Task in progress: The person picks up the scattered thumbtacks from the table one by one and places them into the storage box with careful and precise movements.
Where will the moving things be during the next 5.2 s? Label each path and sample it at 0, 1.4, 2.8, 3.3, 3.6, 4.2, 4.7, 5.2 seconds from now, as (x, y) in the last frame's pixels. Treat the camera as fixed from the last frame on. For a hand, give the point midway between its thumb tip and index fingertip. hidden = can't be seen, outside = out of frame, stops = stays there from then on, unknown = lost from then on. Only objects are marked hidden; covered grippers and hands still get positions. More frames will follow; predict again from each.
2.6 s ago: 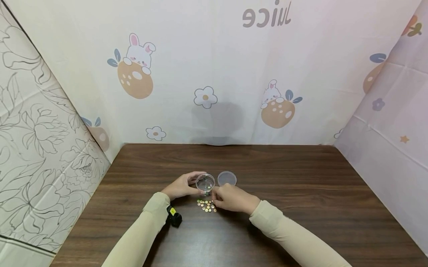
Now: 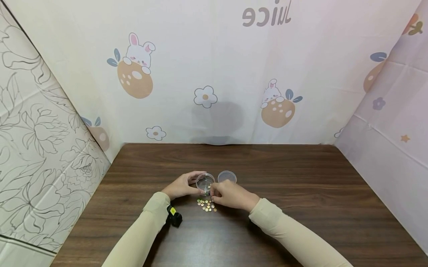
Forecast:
gold thumbtack: (213, 201) (212, 200) (209, 185) (208, 184) hidden hidden hidden hidden
right hand: (219, 198) (220, 200) (215, 187) (214, 186) (213, 185) (216, 195) (220, 208) (221, 211)

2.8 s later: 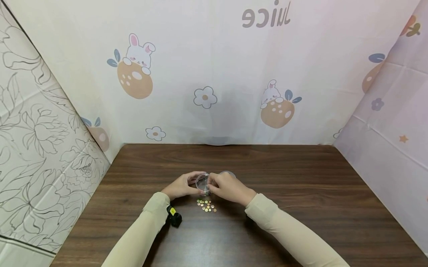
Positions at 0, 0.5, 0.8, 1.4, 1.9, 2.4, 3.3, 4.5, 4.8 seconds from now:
gold thumbtack: (215, 210) (215, 210) (215, 210) (215, 210) (215, 210) (214, 209) (214, 205) (207, 183) hidden
right hand: (215, 188) (213, 186) (213, 186) (216, 195) (219, 208) (221, 211) (219, 203) (212, 184) (213, 184)

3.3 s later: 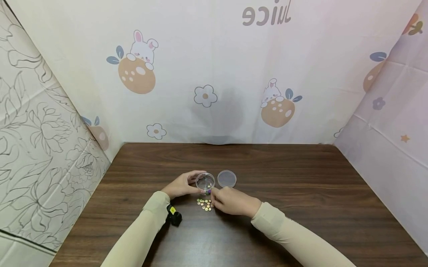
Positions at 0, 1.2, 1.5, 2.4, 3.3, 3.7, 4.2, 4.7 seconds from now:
gold thumbtack: (213, 204) (207, 182) hidden hidden hidden hidden hidden hidden
right hand: (219, 202) (212, 183) (213, 183) (216, 194) (219, 207) (219, 206) (221, 202) (218, 200)

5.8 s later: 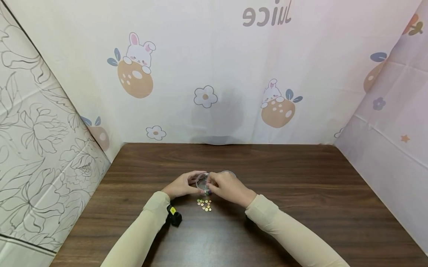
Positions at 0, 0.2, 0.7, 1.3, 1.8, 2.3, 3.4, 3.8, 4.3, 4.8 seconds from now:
gold thumbtack: (210, 201) (210, 201) (210, 201) (210, 201) (210, 201) (210, 200) (210, 199) (210, 197) (209, 189) (209, 185)
right hand: (214, 186) (214, 184) (215, 185) (215, 195) (217, 200) (217, 201) (217, 198) (217, 198) (215, 189) (215, 184)

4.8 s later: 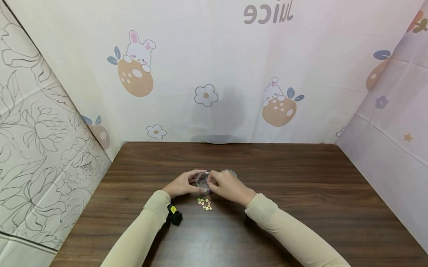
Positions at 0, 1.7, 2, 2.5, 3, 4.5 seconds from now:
gold thumbtack: (211, 208) (211, 208) (211, 209) (211, 209) (211, 207) (209, 184)
right hand: (216, 184) (217, 208) (217, 212) (219, 210) (219, 208) (215, 186)

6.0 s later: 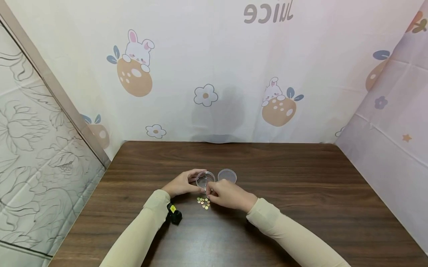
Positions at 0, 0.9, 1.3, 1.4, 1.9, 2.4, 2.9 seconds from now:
gold thumbtack: (209, 202) (209, 202) (209, 202) (209, 201) (209, 200) (211, 195) (211, 185)
right hand: (215, 197) (216, 202) (216, 202) (216, 201) (217, 198) (218, 194) (217, 186)

